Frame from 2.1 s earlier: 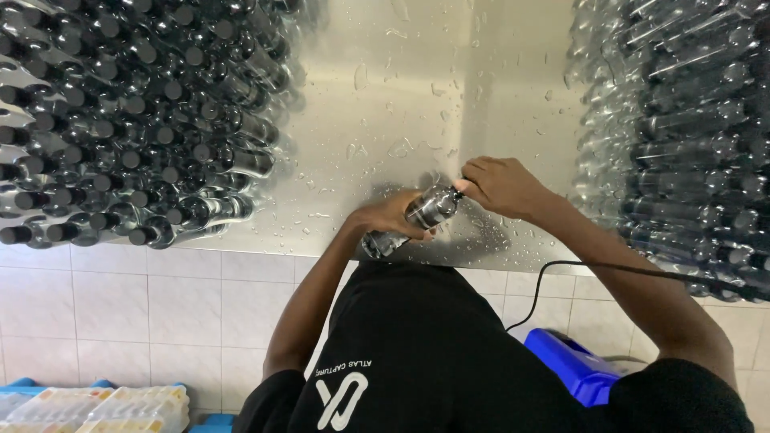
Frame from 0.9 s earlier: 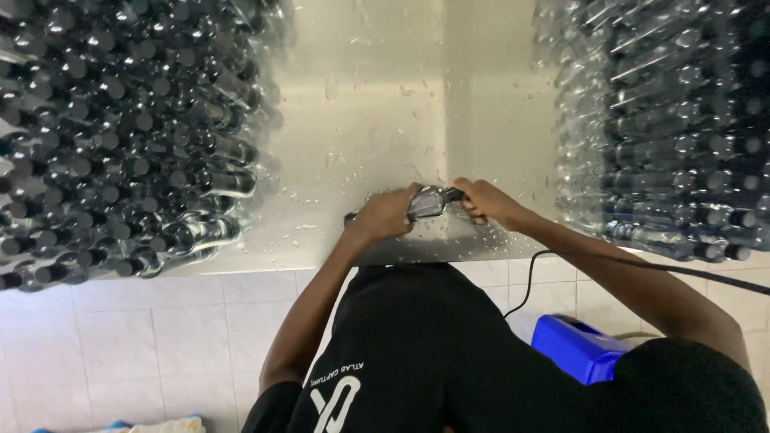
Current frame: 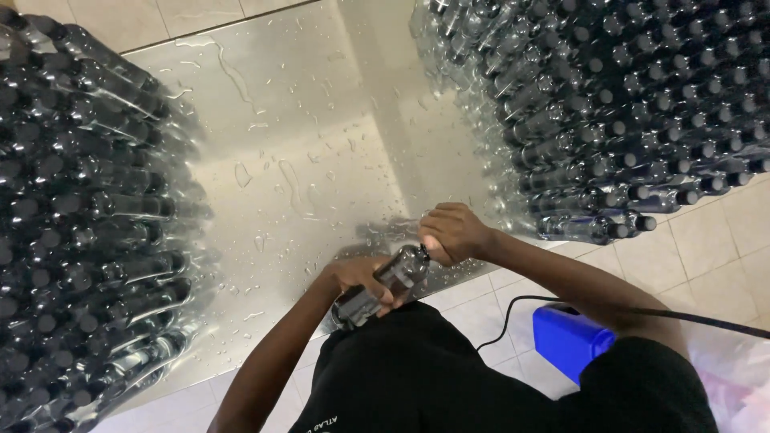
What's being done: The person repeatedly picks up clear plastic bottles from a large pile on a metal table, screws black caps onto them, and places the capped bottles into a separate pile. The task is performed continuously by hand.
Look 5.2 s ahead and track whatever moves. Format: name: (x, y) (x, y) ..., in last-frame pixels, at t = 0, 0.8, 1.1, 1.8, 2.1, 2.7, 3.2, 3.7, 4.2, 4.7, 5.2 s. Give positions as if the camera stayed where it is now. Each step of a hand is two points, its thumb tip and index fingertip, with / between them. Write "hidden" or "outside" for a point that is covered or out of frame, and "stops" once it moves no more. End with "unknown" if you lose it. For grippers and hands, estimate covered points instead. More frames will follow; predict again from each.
clear plastic bottle with black cap: (381, 286) (429, 168) (471, 89) hidden hidden hidden hidden hidden hidden hidden hidden
clear plastic bottle with black cap: hidden hidden hidden hidden hidden (131, 226) (272, 269) (310, 261) (309, 267) (308, 288) (305, 280)
left hand: (396, 303)/(405, 294) (435, 193)/(434, 143) (405, 211)/(383, 168) (357, 276)/(328, 247) (328, 287)/(296, 263) (258, 296)/(223, 283) (299, 274)/(287, 252) (324, 257)/(319, 252) (328, 275)/(317, 257) (326, 307)/(313, 280) (320, 282)/(318, 269)
right hand: (425, 239)/(428, 242) (456, 149)/(459, 145) (483, 64)/(492, 61) (502, 23)/(519, 2) (360, 40)/(376, 31) (123, 215)/(124, 198) (238, 237)/(247, 217) (374, 232)/(385, 228) (318, 239)/(321, 214) (328, 253)/(344, 234) (353, 234)/(374, 224)

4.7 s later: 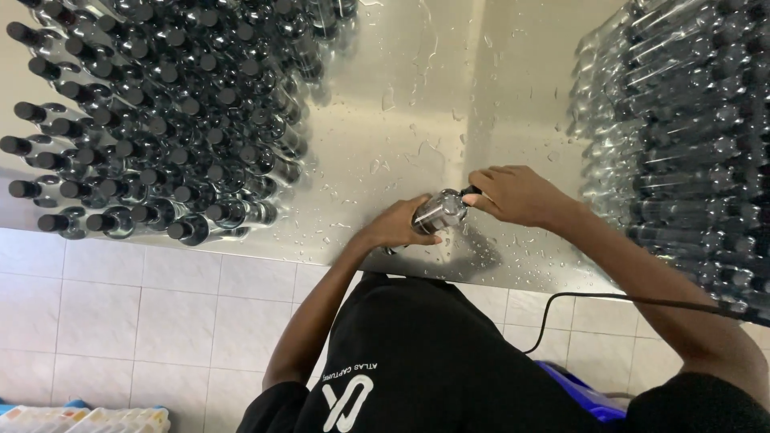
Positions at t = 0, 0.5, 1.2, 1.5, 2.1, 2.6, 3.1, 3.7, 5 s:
clear plastic bottle with black cap: (427, 220) (407, 216) (424, 235) (434, 244) (477, 224) (552, 181) (648, 127) hidden hidden
left hand: (441, 243)/(434, 215) (423, 223)/(419, 213) (433, 255)/(443, 237) (442, 263)/(452, 248) (483, 241)/(489, 218) (541, 203)/(564, 163) (464, 223)/(458, 182) (416, 237)/(405, 202) (430, 229)/(408, 174)
right hand: (466, 197)/(477, 190) (491, 192)/(500, 195) (471, 210)/(470, 195) (484, 225)/(495, 216) (527, 219)/(536, 237) (606, 172)/(601, 176) (685, 105)/(698, 109) (624, 78)/(647, 64) (405, 180)/(417, 164)

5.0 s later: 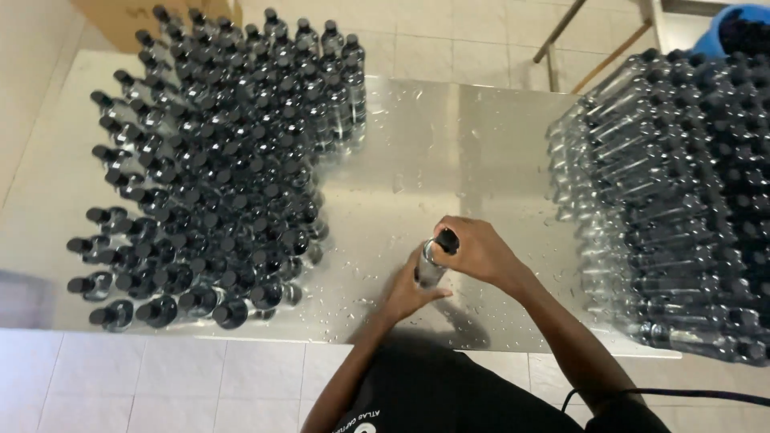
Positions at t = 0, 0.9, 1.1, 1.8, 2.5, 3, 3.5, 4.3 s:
clear plastic bottle with black cap: (433, 261) (392, 283) (421, 276) (504, 291) (538, 312) (536, 317) (536, 337) (503, 270)
left hand: (452, 295)/(424, 246) (403, 283)/(404, 280) (433, 276)/(431, 277) (527, 321)/(504, 295) (551, 340)/(535, 312) (549, 340)/(539, 321) (532, 362)/(539, 358) (500, 267)/(513, 263)
right hand: (428, 250)/(436, 235) (518, 286)/(506, 284) (541, 288)/(529, 286) (579, 281)/(568, 262) (589, 279)/(596, 296) (584, 289)/(574, 298) (587, 339)/(583, 309) (530, 294)/(548, 307)

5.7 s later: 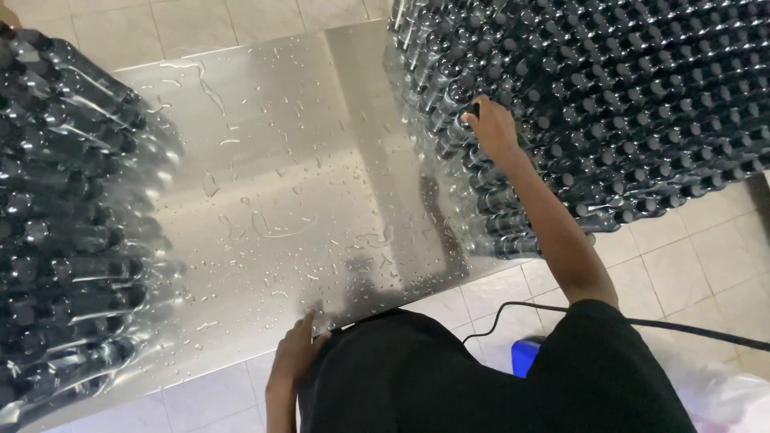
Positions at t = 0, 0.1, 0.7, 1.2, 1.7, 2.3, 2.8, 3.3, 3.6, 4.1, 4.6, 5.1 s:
clear plastic bottle with black cap: hidden hidden hidden hidden (91, 272) (218, 290) (259, 272) (279, 259) (275, 252) (253, 282) (243, 289) (246, 308)
left hand: (328, 335)/(316, 306) (334, 336)/(324, 303) (283, 342)/(274, 311) (245, 352)/(232, 326) (195, 361)/(178, 339) (246, 298)/(234, 275) (274, 265)/(271, 261) (298, 255)/(291, 253) (298, 259)/(286, 248) (274, 303)/(264, 268) (255, 307)/(249, 272) (248, 333)/(261, 303)
right hand: (462, 114)/(475, 102) (466, 114)/(476, 100) (418, 175)/(420, 167) (168, 271)/(161, 248) (89, 275)/(90, 252) (188, 258)/(201, 238) (342, 259)/(351, 254) (344, 243)/(349, 237) (333, 245)/(335, 235) (282, 256)/(265, 244) (272, 251)/(302, 262) (286, 269)/(306, 264)

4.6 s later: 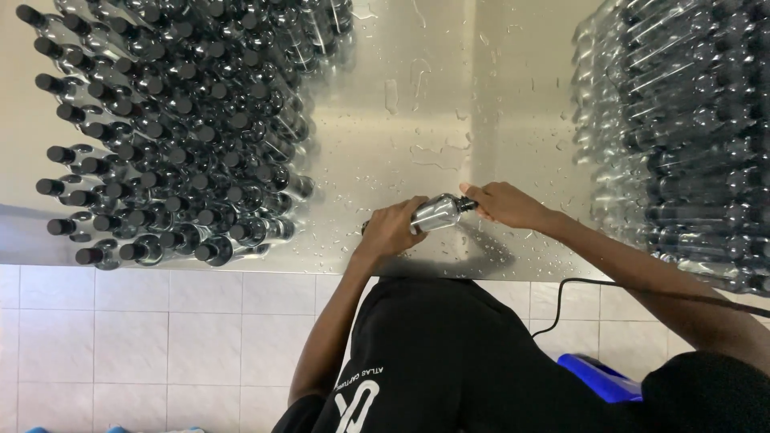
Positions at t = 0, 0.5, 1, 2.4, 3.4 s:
clear plastic bottle with black cap: (420, 218) (421, 236) (443, 257) (668, 164) hidden
left hand: (425, 237)/(427, 204) (431, 259)/(437, 236) (448, 278)/(459, 273) (508, 244)/(512, 206) (399, 236)/(383, 212)
right hand: (463, 191)/(484, 211) (469, 213)/(476, 214) (497, 245)/(502, 226) (683, 155)/(694, 156) (455, 156)/(472, 133)

